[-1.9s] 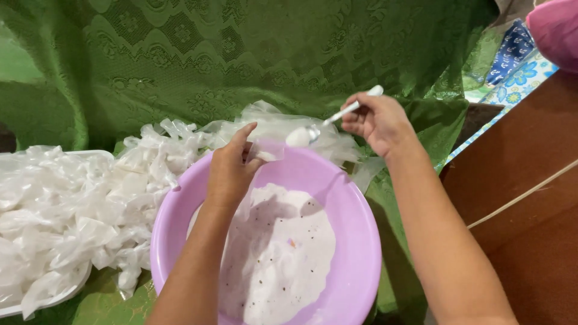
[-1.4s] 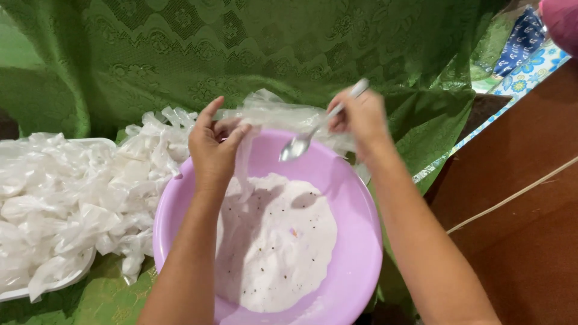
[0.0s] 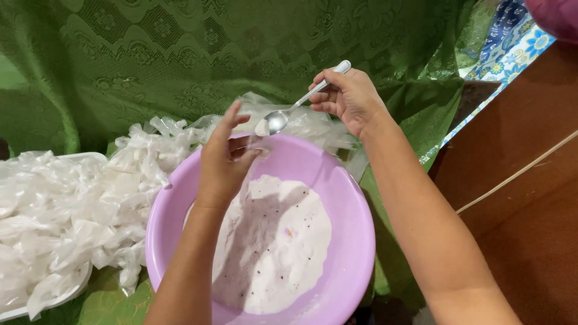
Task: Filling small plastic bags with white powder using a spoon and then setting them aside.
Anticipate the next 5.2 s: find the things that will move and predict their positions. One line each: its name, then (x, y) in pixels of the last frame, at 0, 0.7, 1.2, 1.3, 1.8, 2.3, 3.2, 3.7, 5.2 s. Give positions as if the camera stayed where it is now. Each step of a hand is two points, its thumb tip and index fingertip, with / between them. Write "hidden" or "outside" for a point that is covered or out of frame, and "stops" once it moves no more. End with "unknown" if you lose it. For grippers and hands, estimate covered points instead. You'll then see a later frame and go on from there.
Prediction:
metal spoon: (303, 100) (305, 101) (308, 106) (299, 136) (274, 167) (294, 147) (273, 168) (316, 132) (321, 104)
small clear plastic bag: (253, 161) (248, 164) (243, 166) (244, 167) (257, 160) (261, 168) (228, 160) (252, 161) (259, 162)
left hand: (258, 153)/(234, 101) (239, 142)/(218, 102) (235, 142)/(216, 103) (238, 144)/(220, 102) (249, 151)/(240, 127) (264, 153)/(259, 153) (221, 126)/(200, 117) (258, 139)/(238, 116) (248, 131)/(233, 110)
right hand: (325, 72)/(316, 81) (323, 70)/(314, 81) (304, 82)/(295, 91) (286, 131)/(277, 124) (272, 146)/(271, 148) (275, 144)/(273, 145) (281, 141)/(275, 148) (346, 98)/(337, 107) (359, 65)/(348, 72)

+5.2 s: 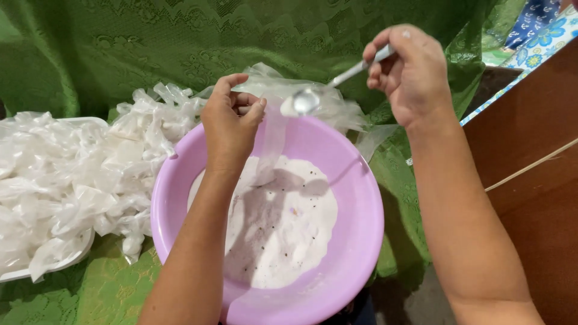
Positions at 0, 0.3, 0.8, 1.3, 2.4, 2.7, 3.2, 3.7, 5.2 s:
metal spoon: (341, 79) (345, 76) (289, 164) (329, 54) (303, 207) stops
small clear plastic bag: (271, 137) (269, 138) (266, 136) (263, 137) (279, 84) (281, 87) (272, 120) (266, 133) (275, 122)
left hand: (261, 103)/(246, 79) (252, 103)/(240, 80) (247, 104)/(235, 82) (240, 102)/(236, 78) (287, 133)/(287, 131) (275, 126)/(278, 138) (256, 134)/(254, 139) (263, 137)/(267, 137) (275, 123)/(268, 119)
right hand: (391, 34)/(377, 41) (389, 28)/(371, 42) (309, 131)/(299, 135) (365, 11)/(347, 19) (298, 51)/(298, 53) (264, 99)/(266, 108) (312, 97)/(310, 111) (275, 128)/(279, 129) (283, 126)/(283, 128)

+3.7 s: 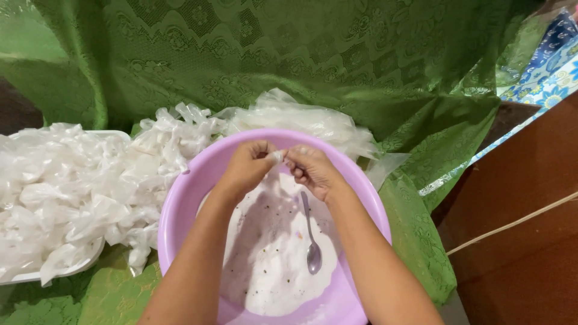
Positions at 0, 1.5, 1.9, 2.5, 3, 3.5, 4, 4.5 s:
metal spoon: (309, 232) (309, 232) (309, 232) (309, 232) (310, 234) (302, 204) (294, 185) (354, 114)
small clear plastic bag: (277, 157) (287, 147) (223, 105) hidden hidden hidden hidden hidden
small clear plastic bag: hidden hidden (327, 125) (296, 131) (242, 119) (252, 132) (268, 145) (278, 148)
left hand: (274, 162)/(278, 162) (287, 149)/(280, 144) (229, 118)/(223, 107) (304, 150)/(295, 104) (246, 128)/(240, 126) (256, 133)/(254, 130) (267, 150)/(264, 134) (282, 149)/(281, 131)
right hand: (286, 153)/(290, 154) (294, 152)/(294, 154) (325, 124)/(323, 118) (303, 140)/(304, 101) (300, 206)/(302, 192) (300, 175)/(300, 173) (298, 154)/(297, 157) (393, 89)/(388, 86)

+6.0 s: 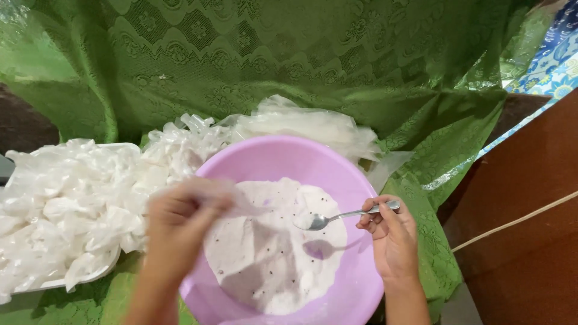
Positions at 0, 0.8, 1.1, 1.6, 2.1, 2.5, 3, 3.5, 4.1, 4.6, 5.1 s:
metal spoon: (348, 214) (362, 196) (358, 196) (347, 186) (333, 191) (327, 199) (325, 201) (331, 182) (332, 185) (326, 178) (322, 181)
small clear plastic bag: (226, 199) (279, 226) (282, 236) (283, 241) (281, 243) (257, 234) (269, 242) (261, 241) (258, 234) (270, 248) (263, 249)
left hand: (229, 199)/(230, 201) (272, 232)/(270, 213) (282, 240)/(273, 216) (286, 245)/(280, 219) (283, 240)/(276, 209) (256, 231)/(244, 201) (264, 246)/(255, 214) (257, 238)/(250, 205) (254, 234)/(258, 200) (275, 257)/(258, 196) (271, 255)/(254, 195)
right hand: (381, 205)/(376, 203) (412, 186)/(406, 182) (409, 181)/(401, 174) (395, 167)/(386, 163) (374, 165)/(361, 164) (354, 174)/(342, 173) (347, 175)/(342, 175) (370, 151)/(364, 150) (373, 152)/(367, 151) (367, 144)/(363, 143) (363, 144)/(358, 145)

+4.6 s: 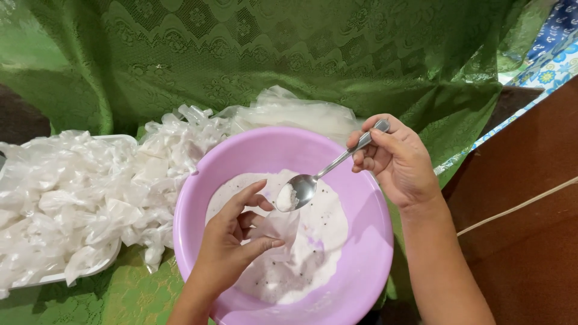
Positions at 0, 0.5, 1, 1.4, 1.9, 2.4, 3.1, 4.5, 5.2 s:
metal spoon: (334, 163) (332, 166) (342, 172) (327, 167) (336, 188) (300, 173) (296, 166) (370, 154) (348, 135)
small clear plastic bag: (275, 235) (269, 236) (271, 233) (264, 230) (262, 221) (268, 200) (264, 209) (291, 208) (286, 210)
left hand: (281, 244)/(263, 184) (277, 242)/(259, 183) (276, 240)/(259, 183) (271, 226)/(254, 178) (264, 214)/(246, 172) (276, 214)/(248, 169) (260, 208)/(270, 207) (302, 219)/(287, 218) (295, 222)/(272, 210)
right hand: (372, 131)/(367, 130) (368, 131)/(363, 132) (377, 141)/(372, 140) (358, 134)/(349, 136) (325, 167)/(312, 170) (294, 179)/(289, 182) (284, 176)/(279, 180) (409, 118)/(404, 124) (376, 84)/(370, 99)

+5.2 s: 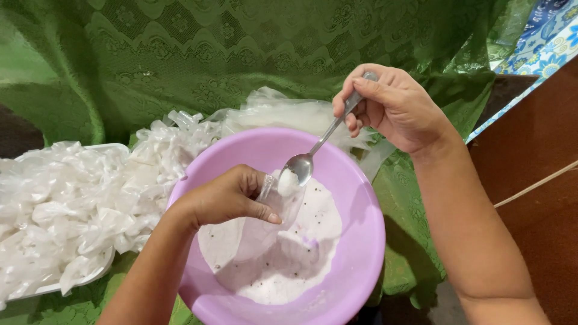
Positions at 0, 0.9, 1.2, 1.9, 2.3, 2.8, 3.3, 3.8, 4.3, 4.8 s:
metal spoon: (327, 135) (276, 182) (291, 171) (313, 137) (300, 138) (298, 169) (295, 169) (328, 143) (283, 223) (283, 223)
small clear plastic bag: (271, 212) (231, 193) (259, 204) (250, 205) (246, 203) (232, 193) (250, 171) (276, 143) (269, 155) (261, 155)
left hand: (281, 224)/(257, 214) (235, 195)/(229, 188) (246, 204)/(249, 189) (241, 203)/(242, 197) (233, 199)/(234, 194) (213, 179)/(215, 173) (247, 175)/(241, 156) (268, 183)/(273, 185) (254, 177)/(259, 191) (241, 158)/(237, 152)
right hand: (351, 82)/(347, 97) (288, 155)/(282, 163) (307, 140)/(300, 147) (350, 91)/(339, 101) (329, 90)/(318, 105) (286, 138)/(273, 141) (263, 136)/(268, 147) (305, 104)/(309, 115) (299, 177)/(300, 134) (301, 160)/(289, 164)

